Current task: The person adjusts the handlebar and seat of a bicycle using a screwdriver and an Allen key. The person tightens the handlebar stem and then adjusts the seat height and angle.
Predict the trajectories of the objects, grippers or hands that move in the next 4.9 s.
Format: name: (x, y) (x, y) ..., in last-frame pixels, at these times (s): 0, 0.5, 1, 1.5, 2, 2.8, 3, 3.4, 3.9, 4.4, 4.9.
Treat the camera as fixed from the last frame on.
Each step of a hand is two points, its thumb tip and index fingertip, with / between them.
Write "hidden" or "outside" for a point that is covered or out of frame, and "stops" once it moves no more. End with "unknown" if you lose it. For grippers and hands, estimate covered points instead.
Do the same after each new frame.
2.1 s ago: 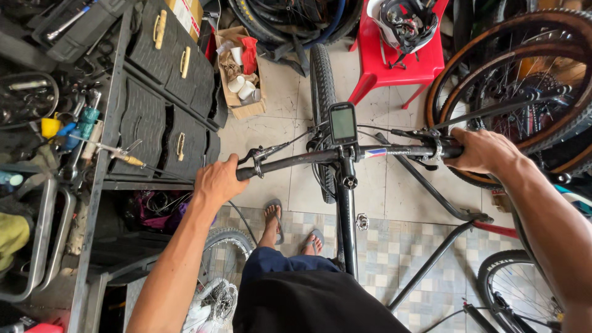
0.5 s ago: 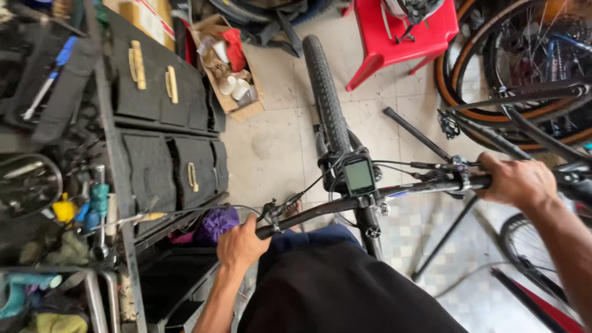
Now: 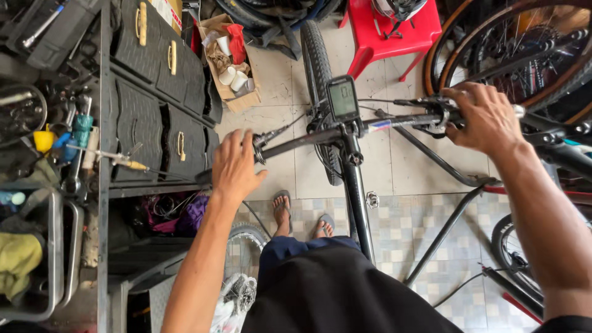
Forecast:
black mountain bike: (356, 194) (356, 189) (355, 188) (349, 167) (349, 167) (348, 187) (343, 190) (348, 193) (349, 196) stops
left hand: (266, 172)/(244, 130) (294, 145)/(284, 123) (309, 143)/(290, 118) (308, 155)/(295, 137) (316, 160)/(295, 138) (311, 158)/(295, 135) (303, 161)/(287, 112) (234, 158)/(221, 122) (242, 156)/(226, 132) (239, 157)/(227, 147) (240, 154)/(228, 147)
right hand: (452, 132)/(451, 89) (406, 131)/(424, 75) (375, 133)/(376, 103) (373, 146)/(375, 121) (374, 145)/(374, 121) (375, 151)/(380, 104) (411, 147)/(434, 95) (448, 128)/(447, 91) (447, 119)/(450, 90) (442, 121)/(450, 94) (440, 118)/(451, 96)

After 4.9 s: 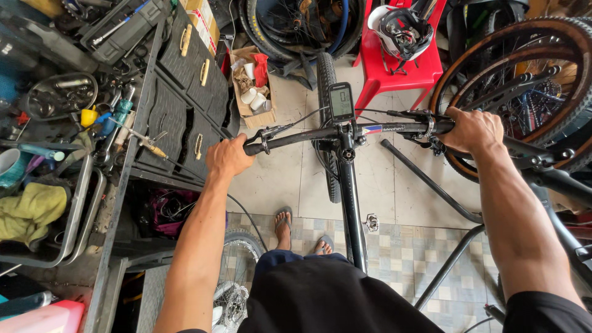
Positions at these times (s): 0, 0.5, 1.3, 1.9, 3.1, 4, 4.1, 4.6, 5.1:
left hand: (253, 151)/(244, 145) (251, 151)/(242, 144) (253, 151)/(244, 147) (253, 153)/(244, 142) (254, 161)/(246, 135) (256, 156)/(246, 142) (256, 160)/(246, 144) (257, 164)/(244, 152) (255, 166)/(246, 145)
right hand: (435, 134)/(446, 116) (438, 132)/(445, 113) (438, 133)/(446, 116) (440, 136)/(450, 103) (443, 139)/(454, 116) (444, 144)/(454, 120) (448, 146)/(455, 120) (451, 153)/(450, 129) (449, 151)/(446, 125)

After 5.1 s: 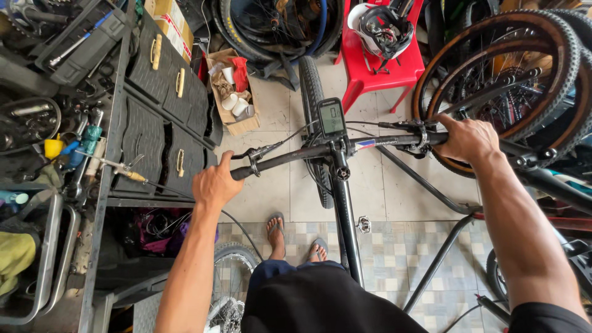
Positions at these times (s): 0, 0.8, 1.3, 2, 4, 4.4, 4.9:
black mountain bike: (344, 208) (349, 216) (358, 208) (376, 236) (339, 200) (346, 212) (342, 211)
left hand: (242, 175)/(230, 154) (246, 184)/(230, 163) (340, 164)/(322, 137) (370, 151)/(362, 135) (331, 257)/(337, 248) (361, 309)/(359, 301) (359, 302)/(350, 299)
right hand: (438, 146)/(433, 119) (433, 154)/(434, 124) (432, 151)/(437, 117) (384, 191)/(398, 168) (374, 316)/(372, 323) (378, 324)/(360, 321) outside

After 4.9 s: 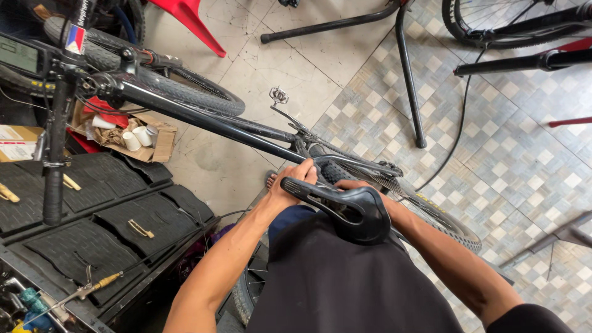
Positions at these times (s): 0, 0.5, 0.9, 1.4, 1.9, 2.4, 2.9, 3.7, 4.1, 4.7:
black plastic mudguard: (435, 248) (488, 268) (466, 255) (469, 256) (472, 258) (476, 269) (476, 271) (475, 274) (476, 283) (476, 275)
left hand: (314, 170)/(309, 173) (306, 202)/(311, 184) (313, 195)/(313, 189) (308, 202)/(315, 185) (314, 200)/(318, 183) (313, 189)/(316, 183) (314, 188)/(312, 183) (318, 185)/(314, 181) (313, 203)/(321, 178) (314, 177)/(311, 184)
right hand: (337, 201)/(333, 199) (340, 220)/(332, 195) (337, 214)/(335, 194) (337, 212)/(341, 202) (339, 213)/(342, 202) (341, 201)/(342, 202) (340, 202)/(342, 198) (343, 196)/(341, 190) (339, 201)/(341, 194) (340, 201)/(339, 192)

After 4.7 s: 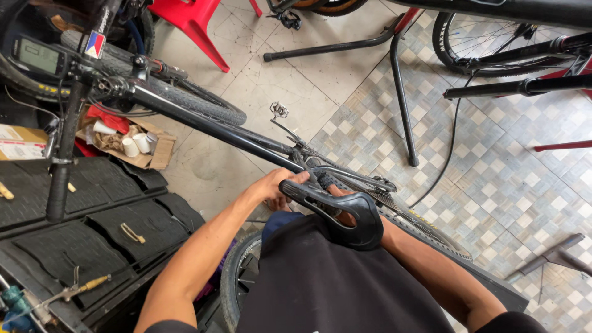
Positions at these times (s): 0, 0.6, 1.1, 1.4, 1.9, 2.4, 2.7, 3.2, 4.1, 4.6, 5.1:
black mountain bike: (211, 128) (213, 121) (211, 118) (211, 116) (202, 110) (204, 108) (201, 104) (201, 105) (202, 105) (191, 114) (191, 113)
black plastic mudguard: (453, 259) (460, 259) (478, 242) (485, 242) (482, 223) (413, 198) (415, 194) (415, 197) (417, 203) (411, 188) (413, 189)
left hand: (303, 183)/(300, 191) (306, 180)/(311, 176) (304, 183)/(309, 173) (304, 168)/(302, 175) (304, 172)/(305, 162) (304, 170)/(303, 160) (304, 169)/(302, 160) (302, 175)/(305, 157) (297, 162)/(299, 164) (284, 157)/(286, 155) (302, 165)/(303, 156)
right hand: (328, 205)/(327, 196) (327, 203)/(329, 200) (329, 194)/(329, 181) (330, 186)/(326, 174) (326, 182)/(320, 176) (312, 155)/(325, 167) (313, 160)/(328, 170) (318, 160)/(326, 166) (342, 170)/(323, 165) (331, 165)/(314, 164) (333, 163)/(316, 161)

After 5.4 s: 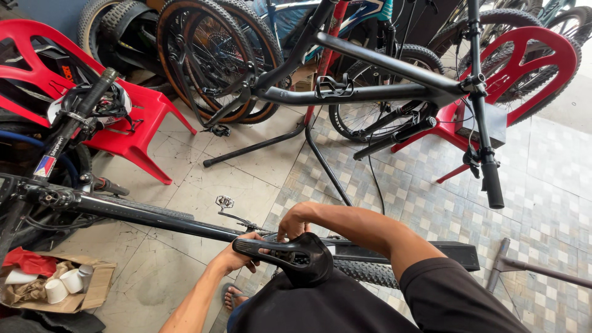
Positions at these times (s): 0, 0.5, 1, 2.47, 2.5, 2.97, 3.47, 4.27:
black mountain bike: (162, 220) (164, 226) (174, 220) (173, 234) (171, 235) (97, 245) (112, 252) (45, 247)
black plastic mudguard: (370, 253) (370, 254) (366, 259) (349, 218) (339, 220) (82, 215) outside hidden
left hand: (269, 250)/(265, 247) (253, 250)/(258, 252) (267, 254)/(271, 251) (260, 263)/(268, 248) (250, 264)/(258, 246) (104, 273)/(142, 241) outside unknown
right hand: (298, 244)/(282, 246) (299, 251)/(288, 251) (301, 253)/(295, 254) (304, 194)/(302, 183) (290, 199)/(286, 187) (138, 301)/(128, 308) (46, 265)/outside (53, 255)/(32, 244)

